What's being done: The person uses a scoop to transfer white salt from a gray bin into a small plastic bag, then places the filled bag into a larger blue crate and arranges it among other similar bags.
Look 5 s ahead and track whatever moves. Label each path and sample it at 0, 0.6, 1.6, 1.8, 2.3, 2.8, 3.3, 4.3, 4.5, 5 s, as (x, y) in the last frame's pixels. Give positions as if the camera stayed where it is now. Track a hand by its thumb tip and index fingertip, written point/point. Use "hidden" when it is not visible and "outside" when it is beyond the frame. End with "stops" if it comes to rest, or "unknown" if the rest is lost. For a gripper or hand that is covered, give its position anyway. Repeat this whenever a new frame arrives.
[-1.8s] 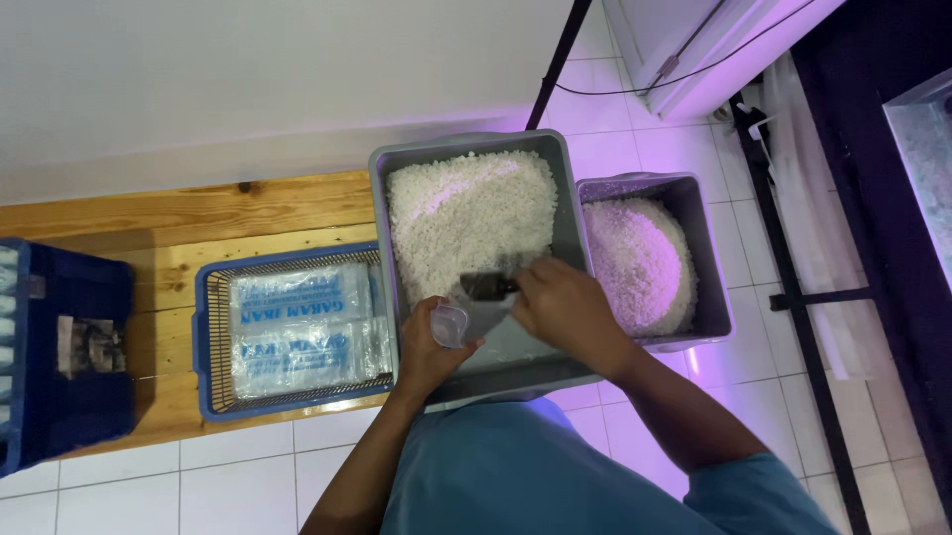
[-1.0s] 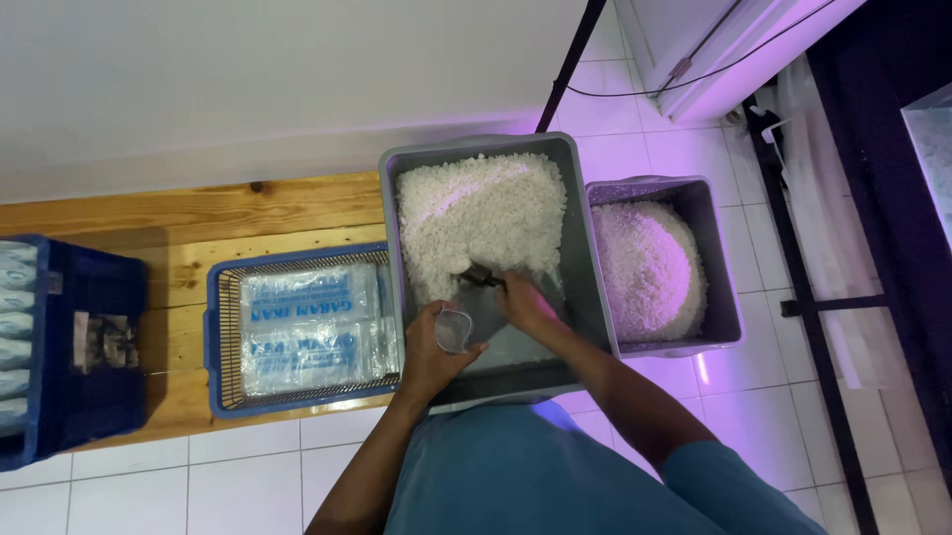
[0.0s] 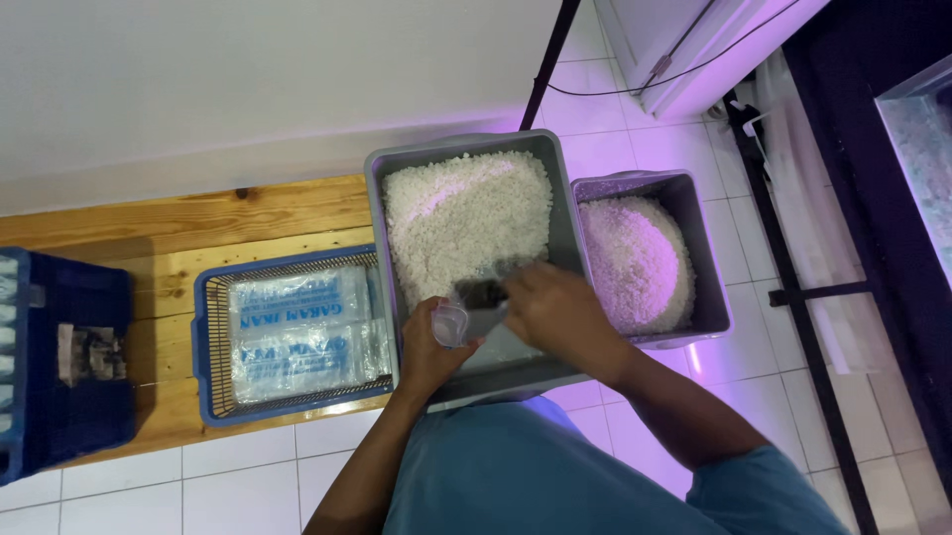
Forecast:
small dark metal scoop: (479, 293) (465, 264) (467, 316) (470, 313) (482, 331) (460, 283) (487, 296) (509, 258) (501, 253) (510, 283)
right hand: (505, 305)/(506, 288) (482, 279)/(486, 278) (491, 320)/(494, 312) (497, 316)/(495, 306) (498, 342)/(503, 338) (481, 295)/(485, 296) (513, 292)/(523, 286) (526, 277)/(529, 279) (514, 270)/(523, 270) (545, 293)/(543, 276)

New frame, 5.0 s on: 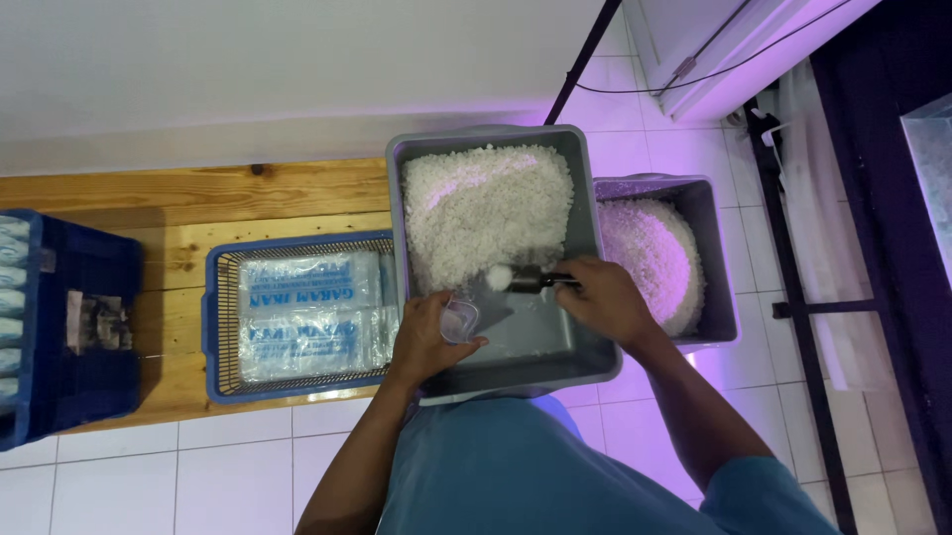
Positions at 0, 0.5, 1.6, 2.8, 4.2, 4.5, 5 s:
small dark metal scoop: (522, 278) (474, 312) (508, 259) (534, 275) (470, 317) (507, 270) (471, 259)
right hand: (558, 290)/(556, 273) (488, 316)/(512, 311) (538, 268)/(538, 260) (549, 286)/(561, 284) (487, 318)/(507, 314) (536, 278)/(545, 273) (487, 272)/(495, 271)

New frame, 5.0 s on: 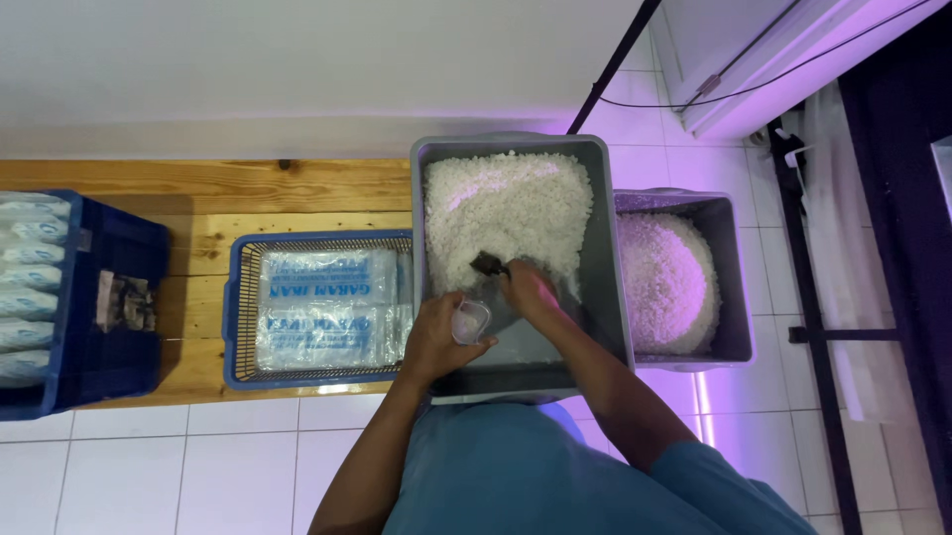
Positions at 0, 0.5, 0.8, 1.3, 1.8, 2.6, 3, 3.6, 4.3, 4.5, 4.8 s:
small dark metal scoop: (486, 265) (529, 274) (495, 311) (510, 283) (503, 256) (508, 295) (488, 313) (511, 274) (526, 271) (517, 294) (483, 319)
right hand: (501, 278)/(509, 278) (562, 278)/(561, 265) (520, 308)/(529, 303) (546, 290)/(554, 281) (519, 265)/(520, 262) (532, 294)/(540, 282) (507, 316)/(524, 310) (529, 286)/(536, 283) (557, 276)/(556, 265) (552, 292)/(552, 279) (498, 317)/(517, 314)

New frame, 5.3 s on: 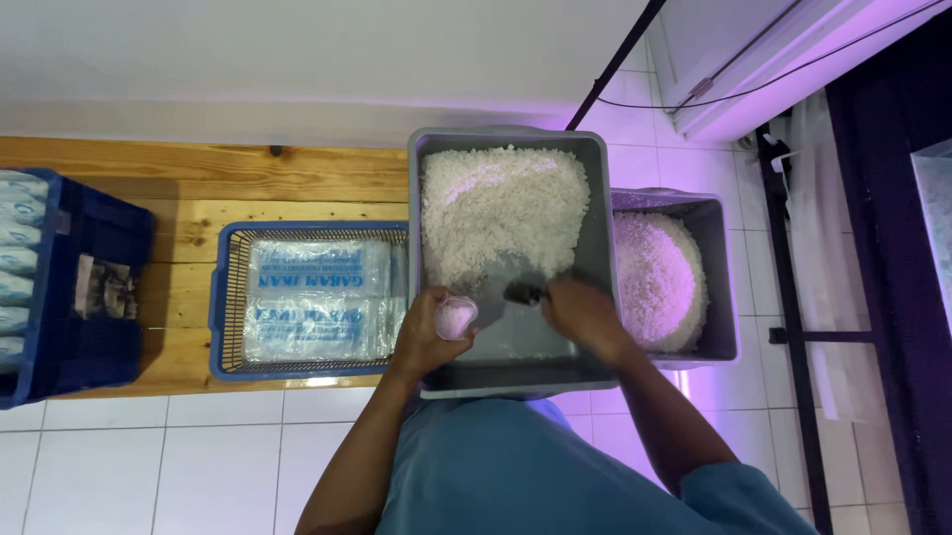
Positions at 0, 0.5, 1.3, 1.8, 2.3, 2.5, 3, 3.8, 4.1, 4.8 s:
small dark metal scoop: (524, 293) (470, 276) (517, 276) (471, 309) (514, 272) (540, 261) (539, 287) (549, 308) (556, 299) (580, 301)
clear plastic salt bag with blue lettering: (455, 317) (458, 316) (463, 315) (457, 321) (461, 315) (461, 315) (459, 316) (458, 317) (460, 316) (492, 312)
left hand: (474, 333)/(449, 295) (478, 334)/(452, 296) (481, 337)/(455, 295) (481, 336)/(455, 295) (478, 336)/(453, 295) (479, 336)/(453, 294) (479, 334)/(452, 295) (480, 334)/(453, 297) (484, 329)/(457, 298) (507, 339)/(501, 303)
right hand: (544, 302)/(551, 301) (484, 299)/(483, 293) (552, 281)/(556, 270) (489, 309)/(514, 315) (545, 289)/(558, 279) (561, 285)/(566, 268) (558, 305)/(560, 299) (576, 338)/(569, 333) (541, 329)/(537, 327) (496, 355)/(489, 333)

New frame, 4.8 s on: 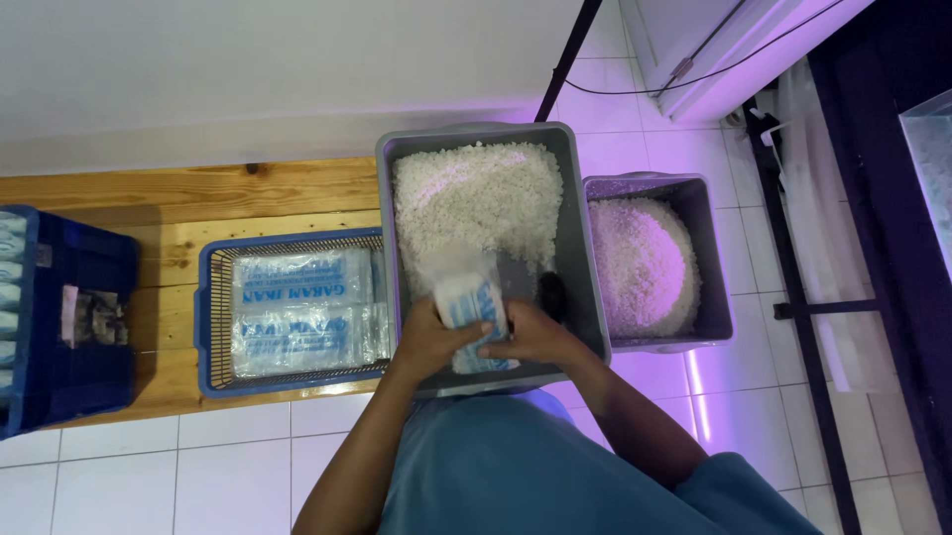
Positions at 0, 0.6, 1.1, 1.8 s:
clear plastic salt bag with blue lettering: (470, 308) (461, 291) (445, 288) (458, 292)
left hand: (486, 333)/(480, 298) (485, 328)/(478, 302) (468, 310)/(458, 289) (485, 334)/(477, 297)
right hand: (476, 350)/(468, 329) (470, 361)/(468, 340) (509, 299)/(510, 280) (469, 360)/(458, 330)

